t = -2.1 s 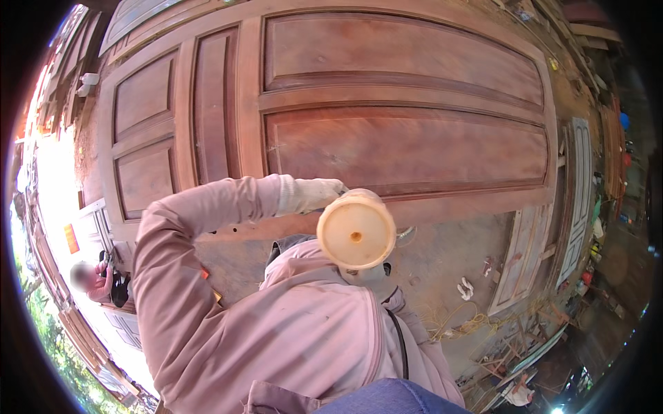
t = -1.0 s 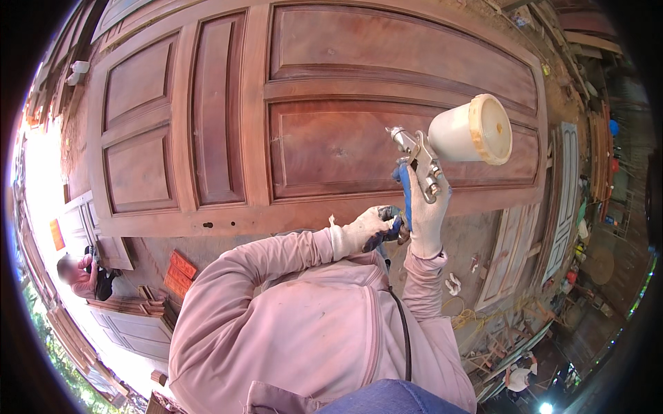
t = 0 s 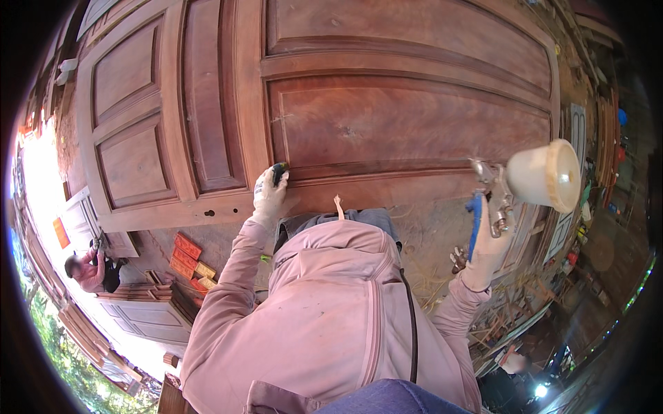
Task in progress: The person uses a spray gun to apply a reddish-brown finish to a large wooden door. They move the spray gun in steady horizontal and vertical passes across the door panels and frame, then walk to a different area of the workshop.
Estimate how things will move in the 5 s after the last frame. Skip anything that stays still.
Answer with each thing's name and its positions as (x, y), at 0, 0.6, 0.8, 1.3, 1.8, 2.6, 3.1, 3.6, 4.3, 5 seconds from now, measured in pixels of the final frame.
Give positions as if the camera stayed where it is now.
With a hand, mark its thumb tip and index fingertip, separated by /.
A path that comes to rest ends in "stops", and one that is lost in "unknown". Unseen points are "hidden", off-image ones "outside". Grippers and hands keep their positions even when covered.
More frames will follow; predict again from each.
spray gun with white cup: (506, 186) (485, 173) (511, 178) (534, 195) (525, 193) (531, 192) (558, 180) (576, 179) (569, 171) (583, 178)
small dark sanding pad: (280, 170) (281, 168) (280, 169) (276, 167) (274, 163) (260, 163) (260, 166) (332, 155) (399, 134) (396, 134)
left hand: (288, 174)/(282, 167) (297, 172)/(278, 166) (296, 173)/(277, 166) (294, 172)/(274, 165) (301, 169)/(272, 158) (285, 169)/(256, 158) (285, 170)/(257, 160) (357, 156)/(331, 147) (430, 136)/(394, 128) (417, 131)/(392, 128)
right hand: (483, 199)/(491, 184) (469, 191)/(469, 183) (491, 194)/(493, 188) (514, 196)/(520, 188) (511, 206)/(510, 199) (521, 207)/(522, 199) (548, 188)/(544, 187) (566, 185)/(566, 180) (563, 178)/(560, 177) (575, 178)/(577, 181)

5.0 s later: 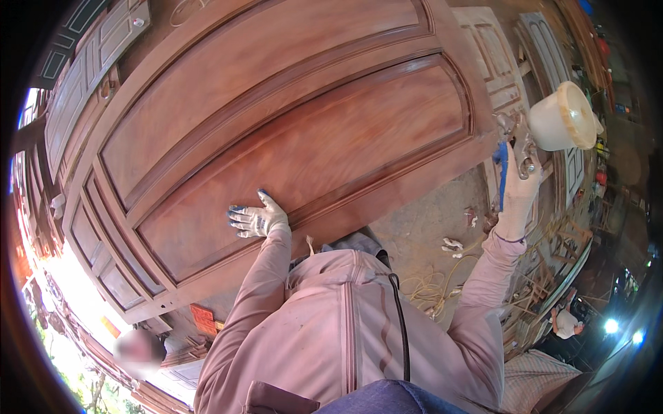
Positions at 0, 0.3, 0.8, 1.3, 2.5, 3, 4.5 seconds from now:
spray gun with white cup: (529, 135) (482, 153) (538, 129) (533, 162) (528, 183) (532, 155) (533, 240)
small dark sanding pad: (234, 211) hidden hidden hidden hidden hidden (215, 234)
right hand: (508, 145)/(521, 145) (470, 174)/(469, 166) (519, 135)/(513, 136) (516, 165)/(512, 163) (514, 174)/(510, 172) (516, 160)/(513, 155) (509, 247)/(515, 243)

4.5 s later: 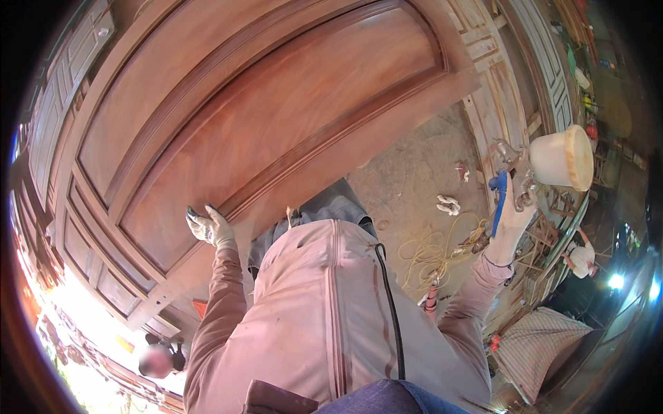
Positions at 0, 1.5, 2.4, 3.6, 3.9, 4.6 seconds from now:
spray gun with white cup: (529, 168) (441, 219) (255, 319) (219, 327) (264, 328) (201, 323)
small dark sanding pad: (193, 213) (205, 280) (204, 302) (199, 299) stops
left hand: (207, 206)/(187, 209) (212, 275)/(202, 279) (204, 296)/(201, 300) (200, 295)/(196, 297) (200, 291)/(195, 293) (196, 292)/(192, 294)
right hand: (503, 178)/(510, 174) (422, 240)/(432, 229) (261, 332)/(257, 320) (225, 337)/(222, 327) (263, 333)/(266, 324) (211, 338)/(200, 321)

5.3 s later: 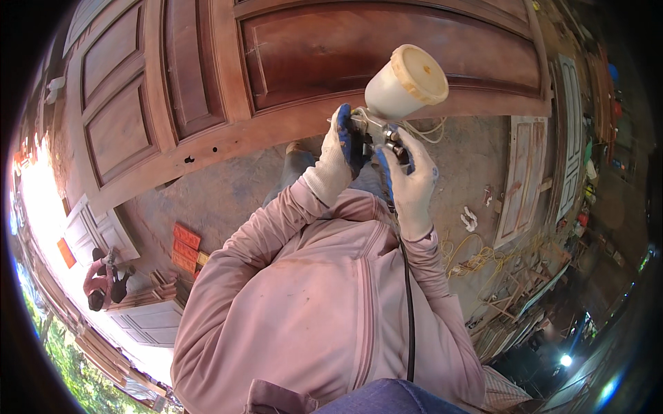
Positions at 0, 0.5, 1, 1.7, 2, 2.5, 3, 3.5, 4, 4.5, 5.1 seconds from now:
spray gun with white cup: (383, 117) (408, 127) (407, 128) (400, 132) (408, 137) (388, 123) (332, 97) (344, 2) (341, 40) outside (291, 28)
small dark sanding pad: (356, 143) (384, 150) (379, 149) (377, 152) (333, 167) (275, 190) (235, 207) (247, 184) (246, 191) (246, 190) (286, 142)
left hand: (347, 106)/(368, 112) (374, 111)/(393, 124) (369, 115)/(383, 126) (366, 117)/(384, 126) (377, 120)/(391, 128) (346, 151)/(341, 119) (219, 202)/(226, 195) (232, 185)/(238, 178) (231, 192)/(237, 185) (230, 192)/(235, 188) (360, 88)/(369, 75)
right hand: (384, 148)/(395, 132) (420, 154)/(425, 147) (415, 155)/(420, 150) (406, 169)/(418, 141) (383, 172)/(401, 140) (378, 161)/(381, 120) (343, 126)/(326, 96) (354, 35)/(341, 9) (359, 65)/(335, 40) outside (307, 57)/(288, 35)

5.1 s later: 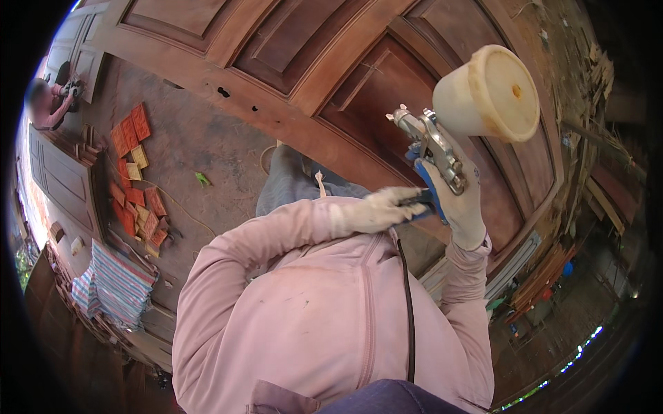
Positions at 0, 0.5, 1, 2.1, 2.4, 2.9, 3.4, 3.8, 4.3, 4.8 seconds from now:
spray gun with white cup: (438, 130) (450, 93) (455, 81) (422, 113) (412, 111) (415, 104) (433, 138) (483, 111) (439, 147) (481, 105)
small dark sanding pad: (317, 160) (417, 178) (416, 161) (396, 97) (388, 95) (375, 104) (253, 142) (252, 140) stops
left hand: (420, 205)/(428, 194) (429, 178)/(435, 181) (427, 162)/(434, 166) (371, 79)/(396, 95) (362, 84)/(387, 93) (346, 87)/(380, 93) (241, 141)/(254, 134) (238, 139)/(250, 133) stops
right hand: (424, 164)/(430, 129) (430, 117)/(433, 99) (432, 106)/(433, 90) (405, 138)/(410, 108) (394, 137)/(401, 107) (397, 133)/(403, 101) (425, 161)/(430, 132) (464, 131)/(469, 107) (430, 171)/(437, 140) (461, 123)/(468, 105)

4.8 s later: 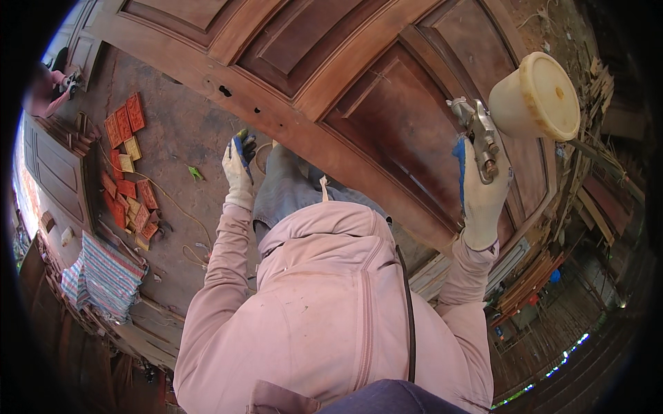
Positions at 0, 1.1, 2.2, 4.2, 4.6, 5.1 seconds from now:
spray gun with white cup: (488, 125) (488, 136) (387, 113) (279, 170) (234, 99) (261, 77)
small dark sanding pad: (246, 141) (234, 136) outside outside (228, 29) (249, 67)
left hand: (233, 138)/(244, 132) (221, 133)/(228, 126) (214, 2)/outside (220, 2)/outside (224, 38)/(230, 41) (262, 39)/(285, 63)
right hand: (467, 142)/(474, 124) (458, 151)/(473, 130) (344, 113)/(383, 109) (243, 175)/(280, 162) (195, 112)/(237, 96) (217, 89)/(255, 61)

